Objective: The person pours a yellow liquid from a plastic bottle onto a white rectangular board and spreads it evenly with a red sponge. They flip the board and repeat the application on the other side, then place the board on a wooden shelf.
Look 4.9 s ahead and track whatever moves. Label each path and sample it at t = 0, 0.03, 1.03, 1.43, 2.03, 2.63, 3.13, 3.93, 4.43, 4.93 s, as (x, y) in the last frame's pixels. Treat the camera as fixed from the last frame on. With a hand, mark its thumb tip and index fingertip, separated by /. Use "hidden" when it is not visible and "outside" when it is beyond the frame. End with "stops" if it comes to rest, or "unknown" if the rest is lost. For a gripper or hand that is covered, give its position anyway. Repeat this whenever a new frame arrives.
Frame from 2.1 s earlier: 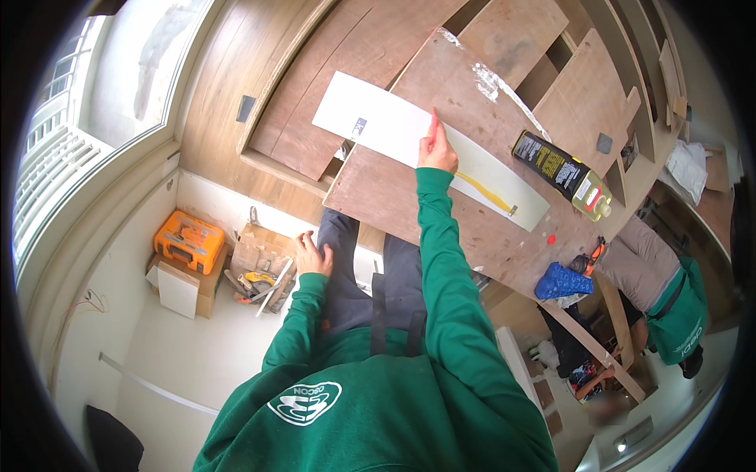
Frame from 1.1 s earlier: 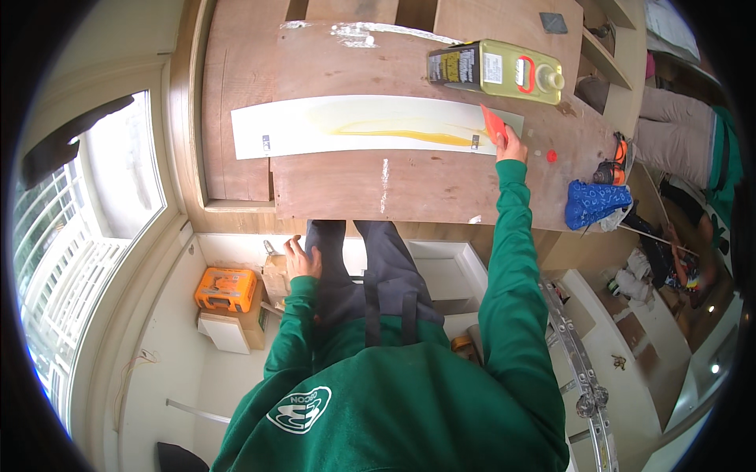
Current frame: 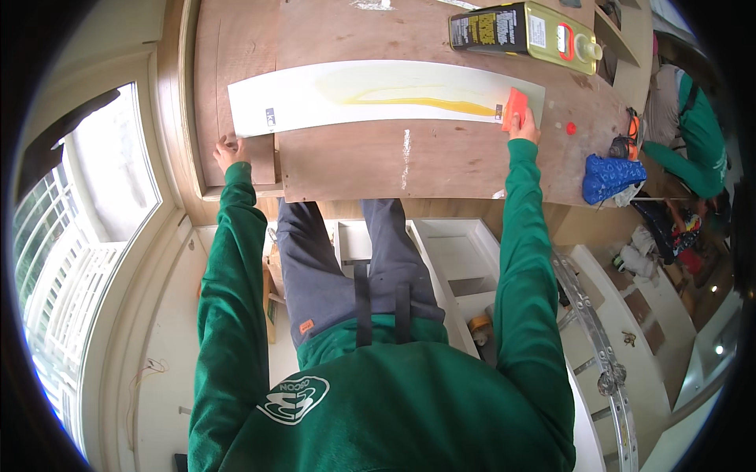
long white laminate strip: (390, 91) (390, 91) (387, 84) (388, 84) (390, 79) (387, 78) stops
red plastic glue spreader: (515, 109) (514, 109) (482, 102) (469, 100) (439, 93) (406, 85) (384, 83) (345, 84) (322, 88) (297, 92)
left hand: (239, 140)/(222, 137) (240, 140)/(224, 137) (249, 130)/(245, 125) (251, 130)/(245, 125) (256, 130)/(250, 124) (249, 119)/(248, 119) (218, 100)/(254, 94) (212, 102)/(256, 89) (204, 99)/(261, 93) (200, 98)/(261, 93)
right hand: (516, 112)/(523, 105) (515, 112)/(521, 106) (483, 106)/(490, 103) (468, 105)/(476, 100) (440, 98)/(447, 95) (407, 90)/(413, 83) (387, 88)/(394, 84) (348, 89)/(354, 82) (325, 93)/(332, 86) (301, 98)/(305, 89)

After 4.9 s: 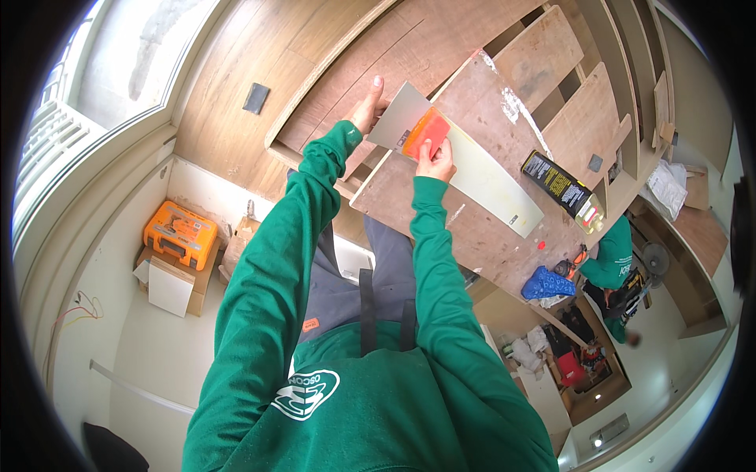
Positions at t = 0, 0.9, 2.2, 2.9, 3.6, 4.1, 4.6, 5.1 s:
long white laminate strip: (459, 155) (470, 164) (557, 235) (533, 210) (524, 201) stops
red plastic glue spreader: (426, 133) (424, 124) (519, 198) (634, 279) (599, 243) (596, 237) (594, 244) (590, 237)
left hand: (377, 74)/(396, 107) (362, 65)/(396, 107) (504, 193)/(511, 164) (497, 166)/(498, 161) (478, 185)/(483, 168) (484, 182)/(483, 169) (474, 177)/(473, 168) (475, 182)/(474, 169)
right hand: (428, 141)/(433, 137) (429, 131)/(428, 127) (527, 206)/(535, 188) (629, 290)/(638, 283) (597, 252)/(599, 249) (593, 250)/(596, 248) (590, 257)/(600, 251) (585, 252)/(595, 245)

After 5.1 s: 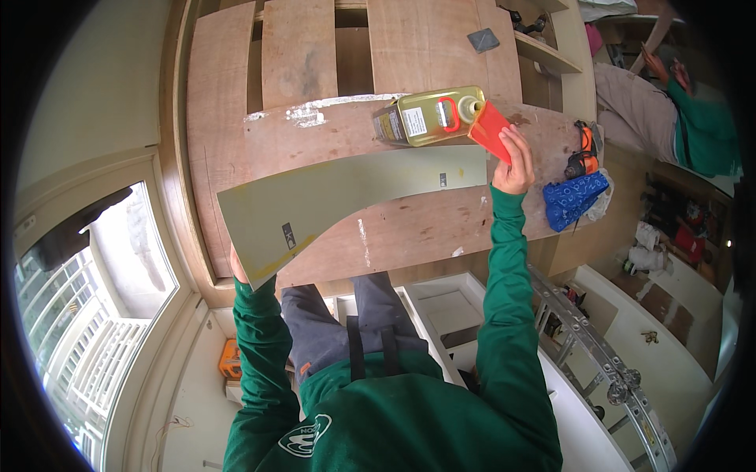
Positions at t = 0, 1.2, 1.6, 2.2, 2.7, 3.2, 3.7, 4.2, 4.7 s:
long white laminate strip: (353, 184) (352, 184) (352, 184) (354, 185) (342, 188) (347, 183) (344, 184) (340, 202) (309, 212)
red plastic glue spreader: (491, 130) (493, 123) (499, 117) (544, 172) (484, 168) (449, 175) (492, 176) (495, 183) (468, 172)
left hand: (260, 237)/(257, 227) (267, 238)/(262, 229) (256, 236)/(254, 227) (256, 235)/(250, 225) (232, 241)/(229, 223) (218, 236)/(219, 216) (190, 236)/(200, 212) (162, 249)/(184, 213) (153, 283)/(166, 254)
right hand: (510, 150)/(504, 132) (504, 143)/(502, 124) (512, 139)/(504, 118) (541, 181)/(552, 175) (483, 170)/(488, 158) (455, 184)/(457, 171) (493, 175)/(500, 170) (501, 183)/(502, 174) (470, 170)/(473, 161)

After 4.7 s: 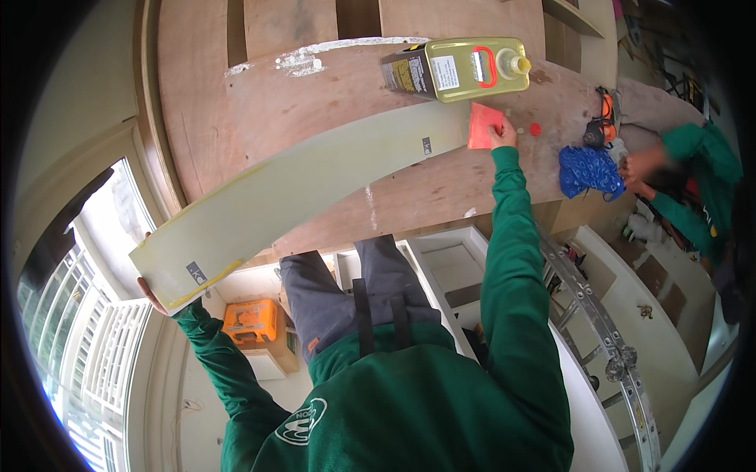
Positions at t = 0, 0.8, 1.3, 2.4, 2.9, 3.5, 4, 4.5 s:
long white laminate strip: (307, 172) (301, 169) (303, 170) (302, 169) (299, 169) (290, 168) (266, 180) (231, 209)
red plastic glue spreader: (484, 126) (457, 126) (473, 117) (459, 125) (462, 122) (430, 119) (321, 153) (285, 165)
left hand: (141, 280)/(150, 243) (143, 272)/(155, 240) (145, 273)/(155, 243) (143, 266)/(154, 234) (142, 267)/(152, 231) (146, 251)/(158, 218) (164, 240)/(176, 216) (172, 244)/(186, 235)
right hand: (487, 124)/(490, 115) (455, 134)/(461, 123) (467, 114)/(476, 110) (459, 117)/(471, 119) (456, 118)/(467, 112) (428, 129)/(433, 117) (323, 156)/(328, 148) (289, 165)/(288, 153)

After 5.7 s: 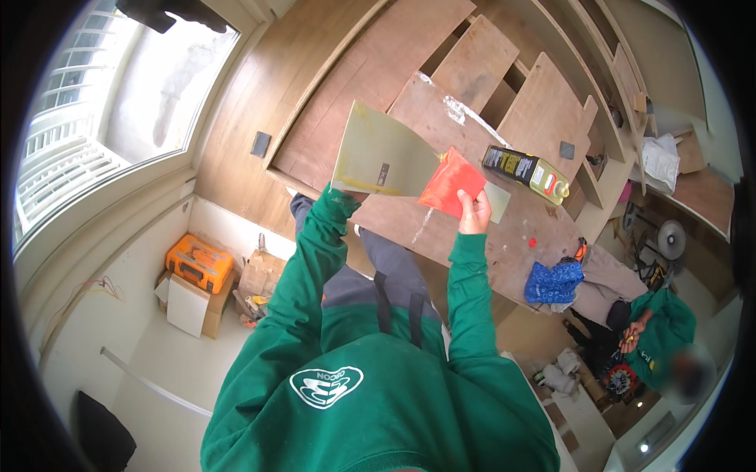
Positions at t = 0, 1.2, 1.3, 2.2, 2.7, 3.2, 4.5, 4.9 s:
long white laminate strip: (404, 160) (459, 200) (459, 200) (455, 178) (418, 160) (413, 163) (420, 145) (423, 142)
red plastic glue spreader: (451, 183) (429, 207) (431, 208) (478, 222) (502, 220) (506, 220) (446, 176) (404, 149)
left hand: (353, 146)/(372, 137) (396, 173)/(413, 163) (398, 172)/(415, 163) (409, 164)/(414, 147) (319, 136)/(320, 112) (304, 122)/(312, 110) (316, 101)/(341, 106) (337, 99)/(362, 112)
right hand: (458, 190)/(462, 176) (437, 209)/(440, 194) (439, 210)/(442, 195) (488, 231)/(491, 216) (506, 224)/(510, 221) (507, 218)/(510, 218) (447, 178)/(453, 177) (407, 152)/(409, 153)

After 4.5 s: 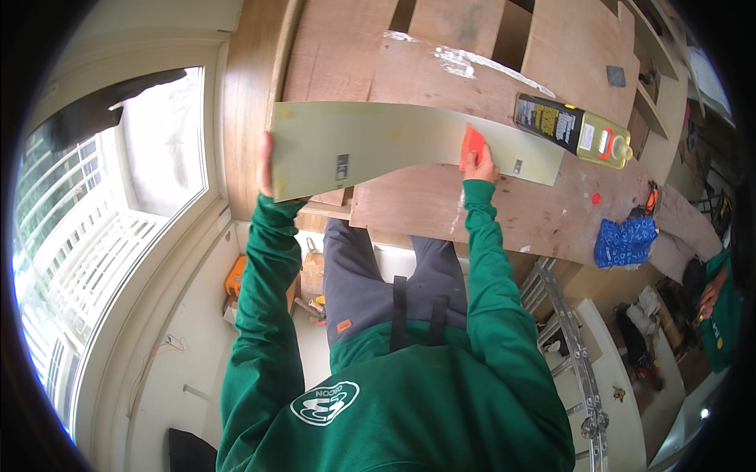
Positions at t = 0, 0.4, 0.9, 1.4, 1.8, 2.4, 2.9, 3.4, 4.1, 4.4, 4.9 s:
long white laminate strip: (411, 135) (395, 138) (399, 142) (448, 161) (416, 173) (498, 269) (533, 382) (578, 407) (589, 430) (558, 376) (461, 203)
red plastic glue spreader: (472, 146) (404, 135) (367, 139) (320, 170) (426, 221) (427, 393) (527, 404) (549, 331) (439, 416) (451, 383) (471, 332)
left hand: (258, 141)/(295, 126) (279, 128)/(319, 124) (291, 133)/(334, 126) (294, 139)/(345, 128) (304, 154)/(381, 147) (395, 278)/(496, 260) (467, 463)/(561, 365) (539, 461)/(576, 346) outside/(570, 301) (238, 131)/(381, 134) (263, 123)/(293, 139)
right hand: (474, 149)/(481, 145) (408, 139)/(412, 137) (375, 143)/(379, 138) (352, 182)/(351, 156) (440, 232)/(446, 210) (435, 406)/(452, 389) (522, 416)/(548, 403) (540, 341)/(554, 336) (441, 414)/(460, 418) (450, 391)/(468, 384) (472, 344)/(486, 336)

